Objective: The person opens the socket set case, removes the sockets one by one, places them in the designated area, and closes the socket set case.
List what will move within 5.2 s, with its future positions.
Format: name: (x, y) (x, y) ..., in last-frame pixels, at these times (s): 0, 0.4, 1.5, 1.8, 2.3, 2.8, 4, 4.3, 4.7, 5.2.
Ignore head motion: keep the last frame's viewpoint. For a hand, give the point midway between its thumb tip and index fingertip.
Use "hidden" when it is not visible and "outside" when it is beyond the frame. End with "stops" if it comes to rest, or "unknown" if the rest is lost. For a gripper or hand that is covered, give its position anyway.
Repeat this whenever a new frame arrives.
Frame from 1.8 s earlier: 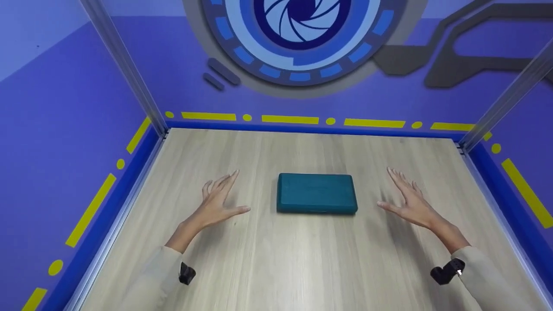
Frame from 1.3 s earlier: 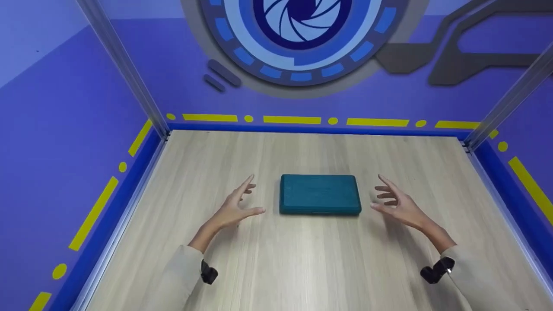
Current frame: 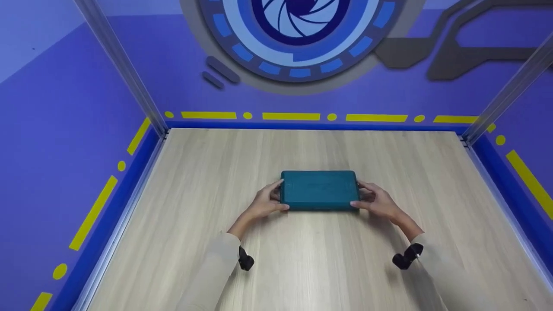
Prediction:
teal socket set case: (320, 190) (313, 192) (314, 192) (315, 192) (315, 192) (314, 194) (314, 192) (314, 192) (313, 193) (312, 198)
right hand: (357, 195) (350, 196) (343, 214) (330, 223) (318, 215) (315, 211) (317, 209) (317, 208) (316, 215) (339, 216)

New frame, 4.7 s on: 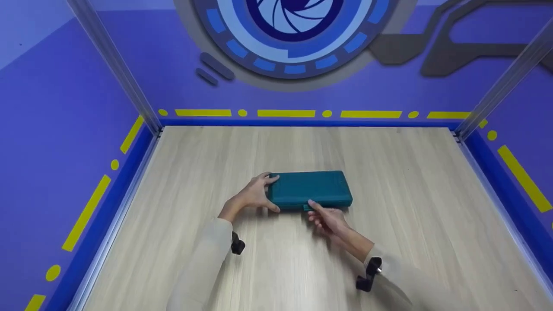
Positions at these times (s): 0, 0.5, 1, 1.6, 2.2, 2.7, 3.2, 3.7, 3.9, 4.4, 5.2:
teal socket set case: (309, 190) (308, 194) (307, 195) (309, 194) (312, 196) (312, 189) (311, 185) (310, 188) (311, 192) (309, 195) (309, 202)
left hand: (283, 195) (282, 200) (280, 201) (281, 196) (281, 191) (281, 195) (282, 194) (284, 203) (283, 204) (281, 207) (279, 208)
right hand: (313, 211) (335, 212) (347, 199) (345, 198) (348, 178) (354, 163) (347, 168) (342, 182) (342, 186) (341, 192) (345, 203)

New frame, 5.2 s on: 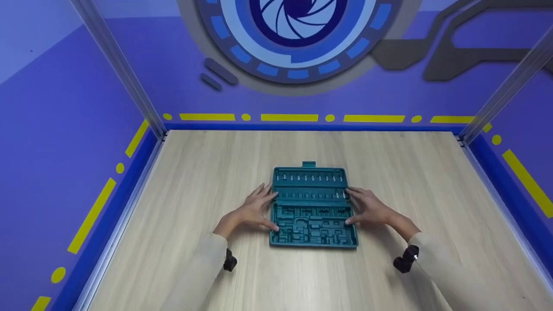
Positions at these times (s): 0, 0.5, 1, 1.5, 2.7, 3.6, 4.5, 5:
small metal bit socket: (338, 195) (338, 195) (338, 195) (337, 195) (344, 190) (363, 187) (360, 195) (359, 197)
right hand: (348, 207) (348, 208) (343, 200) (339, 196) (342, 189) (365, 187) (361, 198) (360, 199)

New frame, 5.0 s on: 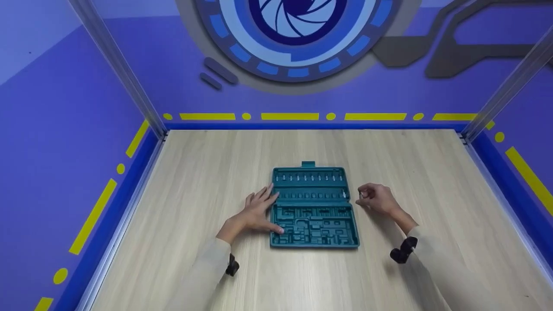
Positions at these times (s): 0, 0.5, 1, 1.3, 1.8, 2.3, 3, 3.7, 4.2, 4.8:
small metal bit socket: (344, 195) (344, 195) (344, 195) (344, 195) (345, 192) (344, 192) (345, 193) (352, 191) (360, 188) (368, 189)
right hand: (362, 198) (362, 195) (349, 193) (346, 195) (344, 196) (346, 196) (346, 198) (353, 190) (360, 189) (369, 192)

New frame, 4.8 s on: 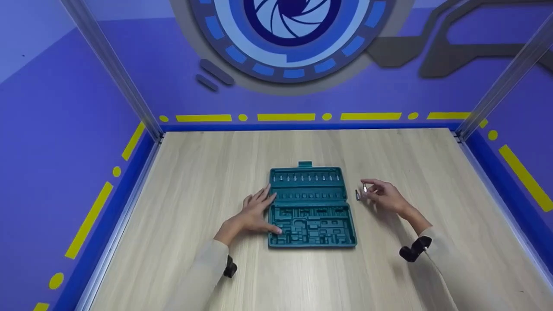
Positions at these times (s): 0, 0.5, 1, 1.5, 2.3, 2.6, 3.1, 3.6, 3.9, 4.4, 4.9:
right hand: (366, 191) (367, 196) (365, 197) (364, 197) (357, 185) (344, 180) stops

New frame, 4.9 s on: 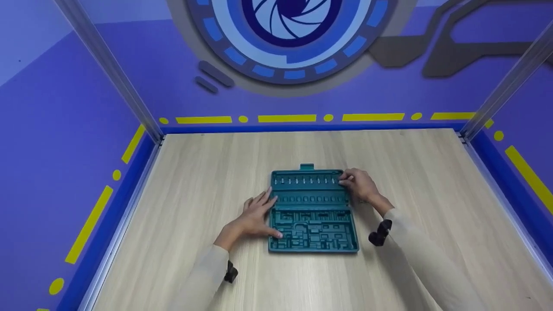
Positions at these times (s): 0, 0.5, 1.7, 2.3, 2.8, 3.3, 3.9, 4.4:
small metal bit socket: (341, 179) (343, 176) (362, 187) (375, 192) (374, 196) stops
right hand: (343, 185) (345, 180) (364, 189) (375, 194) (374, 199) stops

